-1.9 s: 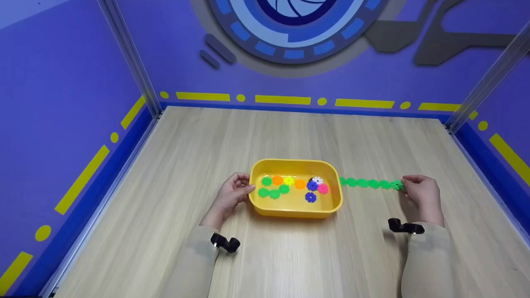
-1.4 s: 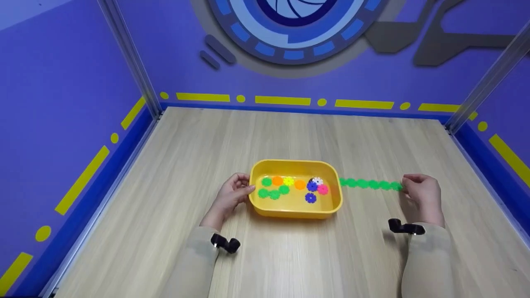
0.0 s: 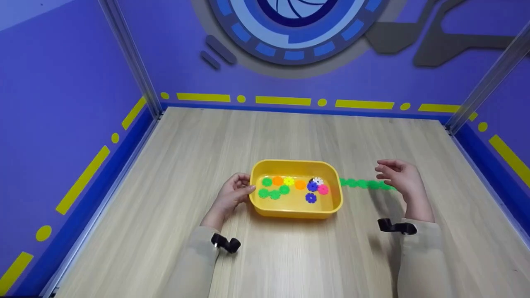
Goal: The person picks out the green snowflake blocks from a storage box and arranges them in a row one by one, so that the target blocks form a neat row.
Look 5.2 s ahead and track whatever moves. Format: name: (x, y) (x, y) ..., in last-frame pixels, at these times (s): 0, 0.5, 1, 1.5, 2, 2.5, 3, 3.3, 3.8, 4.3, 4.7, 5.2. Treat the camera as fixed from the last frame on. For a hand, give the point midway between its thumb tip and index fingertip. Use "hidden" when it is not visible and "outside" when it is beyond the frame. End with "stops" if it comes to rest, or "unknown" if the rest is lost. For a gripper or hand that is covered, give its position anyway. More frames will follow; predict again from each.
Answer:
right hand: (380, 166) (370, 165) (361, 165) (349, 167) (334, 170) (315, 174) (299, 179) (293, 184) (289, 192) (287, 197) stops

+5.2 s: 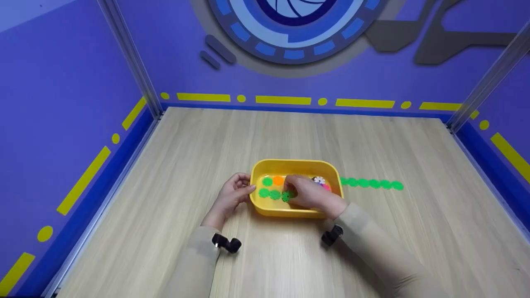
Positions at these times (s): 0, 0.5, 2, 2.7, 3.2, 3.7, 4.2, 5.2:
green snowflake block: (287, 197) (287, 196) (320, 178) (340, 169) (359, 163) (377, 161) (391, 161) (410, 172)
right hand: (290, 199) (291, 197) (324, 180) (345, 170) (364, 165) (382, 162) (394, 163) (414, 175)

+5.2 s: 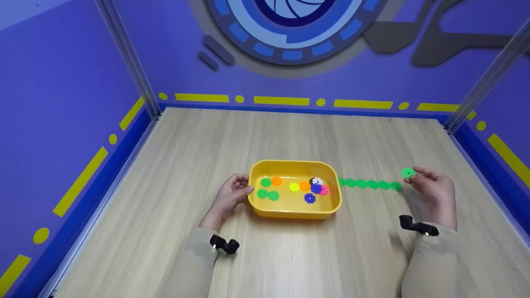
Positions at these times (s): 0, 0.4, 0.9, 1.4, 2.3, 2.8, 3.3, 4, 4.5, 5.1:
green snowflake block: (408, 173) (410, 180) (407, 185) stops
right hand: (412, 175) (412, 182) (413, 187) (415, 188) (418, 189) (413, 177) (388, 168) (362, 165) (344, 167) (312, 177)

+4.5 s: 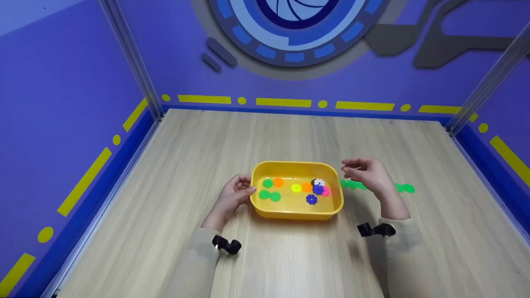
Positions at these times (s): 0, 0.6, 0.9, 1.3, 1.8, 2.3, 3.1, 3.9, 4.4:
green snowflake block: (275, 197) (275, 197) (275, 197) (275, 197) (275, 197) (275, 197) (281, 199) (293, 192) (312, 187)
right hand: (345, 168) (314, 178) (301, 182) (282, 191) (277, 197) (277, 199) (283, 200) (294, 194) (313, 188)

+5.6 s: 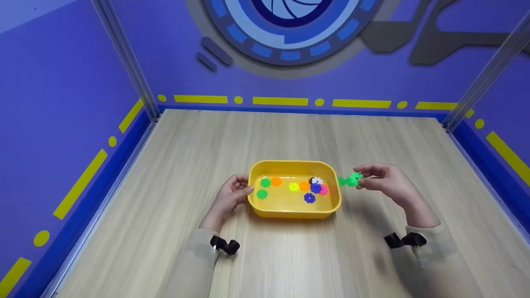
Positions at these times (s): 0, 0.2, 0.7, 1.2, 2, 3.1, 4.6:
green snowflake block: (355, 178) (363, 177) (381, 175) (399, 175) (417, 180) (417, 185) hidden
right hand: (359, 179) (365, 178) (384, 176) (401, 175) (417, 181) (425, 183) (388, 161)

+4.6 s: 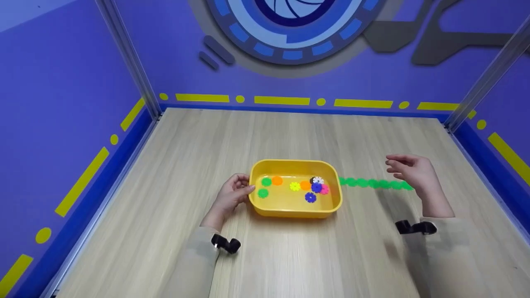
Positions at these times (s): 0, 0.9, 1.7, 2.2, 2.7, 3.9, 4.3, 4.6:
green snowflake block: (263, 193) (263, 193) (263, 193) (263, 193) (263, 193) (266, 195) (271, 195) (276, 193)
right hand: (390, 162) (343, 162) (306, 169) (281, 177) (267, 185) (269, 197) (273, 197) (279, 194)

